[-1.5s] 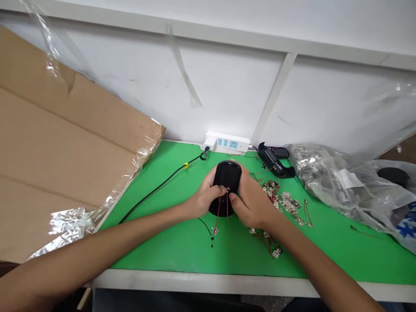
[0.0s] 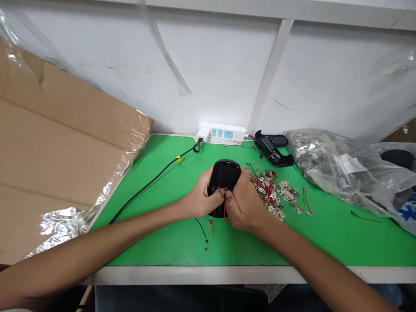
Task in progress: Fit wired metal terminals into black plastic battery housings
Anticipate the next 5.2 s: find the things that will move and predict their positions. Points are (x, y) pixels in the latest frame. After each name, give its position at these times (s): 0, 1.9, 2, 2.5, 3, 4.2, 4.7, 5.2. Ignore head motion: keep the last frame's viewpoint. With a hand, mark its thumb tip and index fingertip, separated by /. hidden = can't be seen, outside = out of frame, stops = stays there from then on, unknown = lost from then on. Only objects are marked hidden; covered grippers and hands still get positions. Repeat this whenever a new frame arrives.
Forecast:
black plastic battery housing: (224, 185) (224, 175) (223, 173) (220, 175) (222, 175) (221, 166) (212, 157) (201, 150)
metal terminal with red wire: (225, 199) (231, 168) (231, 167) (226, 183) hidden hidden (217, 174) (203, 160)
left hand: (232, 193)/(233, 178) (224, 167)/(226, 168) (225, 166)/(228, 167) (229, 174)/(230, 166) (232, 190)/(230, 157) (218, 177)/(225, 152) (222, 157)/(217, 145) (197, 132)/(216, 140)
right hand: (224, 193)/(226, 168) (230, 171)/(230, 173) (231, 171)/(230, 169) (242, 161)/(240, 157) (240, 164)/(230, 163) (266, 159)/(264, 160) (292, 188)/(293, 184) (294, 184)/(283, 179)

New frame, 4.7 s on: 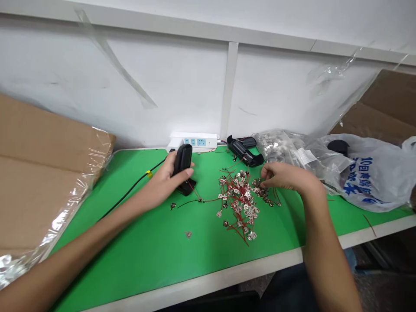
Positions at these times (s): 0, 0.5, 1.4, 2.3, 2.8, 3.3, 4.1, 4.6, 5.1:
black plastic battery housing: (184, 169) (172, 164) (177, 176) (203, 186) (194, 191) (194, 198) stops
metal terminal with red wire: (191, 185) (175, 173) hidden hidden hidden hidden hidden hidden hidden
small metal contact terminal: hidden hidden (228, 175) (224, 172) (225, 168) (194, 169) (197, 171) (198, 173) (202, 172)
left hand: (193, 168)/(190, 157) (165, 147)/(187, 152) (181, 155)/(185, 156) (209, 166)/(205, 169) (199, 168)/(200, 164) (195, 167)/(200, 171) (199, 169)/(204, 171) stops
right hand: (265, 187)/(265, 182) (266, 182)/(257, 179) (228, 172)/(229, 173) (223, 170)/(227, 166) (223, 169)/(228, 162) (197, 170)/(193, 171) (202, 172)/(197, 172) (201, 173)/(198, 174) (207, 174)/(206, 176)

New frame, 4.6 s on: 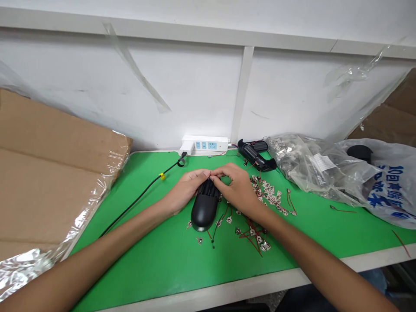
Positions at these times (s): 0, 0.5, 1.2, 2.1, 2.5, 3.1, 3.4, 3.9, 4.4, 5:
black plastic battery housing: (205, 205) (205, 204) (208, 205) (206, 207) (208, 221) (208, 224) (205, 204) (217, 181) (219, 164) (218, 166)
left hand: (213, 172)/(217, 177) (213, 172)/(218, 175) (214, 173)/(219, 180) (217, 178)/(217, 177) (220, 188)/(218, 183) (219, 193)/(217, 181) (204, 171)/(209, 171) (199, 167)/(204, 172) (215, 184)/(214, 178) (217, 189)/(217, 181)
right hand: (213, 177)/(211, 177) (219, 178)/(218, 179) (217, 177)/(216, 180) (224, 179)/(220, 181) (220, 190)/(226, 201) (218, 195)/(229, 206) (205, 200)/(214, 182) (228, 198)/(219, 168) (234, 175)/(235, 172) (226, 191)/(228, 187)

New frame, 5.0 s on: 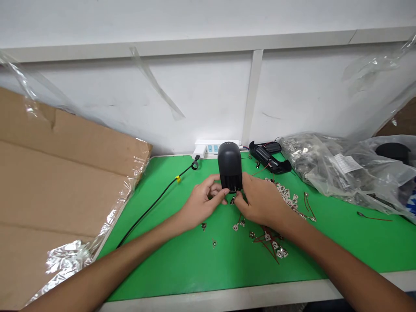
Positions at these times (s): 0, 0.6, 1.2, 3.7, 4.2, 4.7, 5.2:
black plastic battery housing: (230, 167) (230, 172) (229, 176) hidden hidden hidden hidden
black plastic battery housing: (268, 159) (268, 159) (268, 159) (268, 155) (268, 185) (245, 179) (245, 158)
left hand: (230, 191)/(229, 182) (230, 191)/(231, 179) (221, 180)/(225, 184) unknown
right hand: (239, 193)/(241, 189) (238, 189)/(237, 193) (232, 183)/(237, 194) (278, 148)/(265, 148) (275, 174)/(244, 169) unknown

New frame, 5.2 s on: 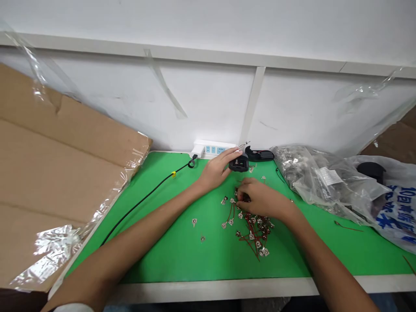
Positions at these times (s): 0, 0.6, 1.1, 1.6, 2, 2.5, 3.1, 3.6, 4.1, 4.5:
black plastic battery housing: (239, 163) (234, 167) (233, 166) (233, 169) (233, 170) (233, 170) (236, 169) (235, 168) (233, 166) (240, 170)
metal terminal with red wire: (237, 192) (241, 186) (238, 171) (238, 173) (238, 174) (238, 174) (240, 173) (240, 172) (237, 168) (246, 170)
left hand: (230, 166)/(241, 154) (229, 168)/(236, 157) (234, 171)/(234, 161) (235, 173)/(234, 166) (233, 172)/(235, 164) (233, 172)/(235, 164) (235, 176)/(238, 164) (236, 176)/(239, 163) (234, 175)/(238, 159) (240, 184)/(243, 160)
right hand: (240, 204)/(241, 205) (238, 186)/(238, 191) (238, 173)/(240, 178) (238, 176)/(240, 180) (237, 178)/(240, 179) (238, 178)/(240, 178) (239, 173)/(242, 176) (239, 173)/(241, 176) (239, 170)/(239, 175) (246, 167)/(246, 173)

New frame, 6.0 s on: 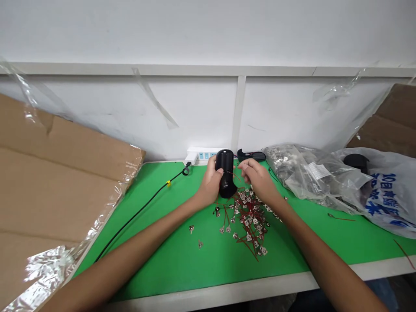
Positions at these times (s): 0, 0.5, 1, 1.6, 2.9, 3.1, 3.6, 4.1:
black plastic battery housing: (226, 173) (230, 189) (230, 191) (231, 190) (233, 169) (235, 168) (232, 166) (229, 178)
metal terminal with red wire: (233, 178) hidden hidden hidden (245, 176) (245, 177) hidden hidden
left hand: (224, 171)/(225, 157) (235, 189)/(233, 167) (236, 191)/(234, 173) (236, 190)/(235, 174) (242, 169)/(241, 158) (242, 167)/(241, 161) (236, 168)/(235, 157) (221, 173)/(236, 167)
right hand: (241, 166)/(237, 170) (237, 188)/(233, 168) (236, 190)/(232, 168) (234, 189)/(232, 169) (242, 161)/(228, 169) (244, 159)/(236, 162) (244, 159)/(235, 168) (218, 216)/(225, 215)

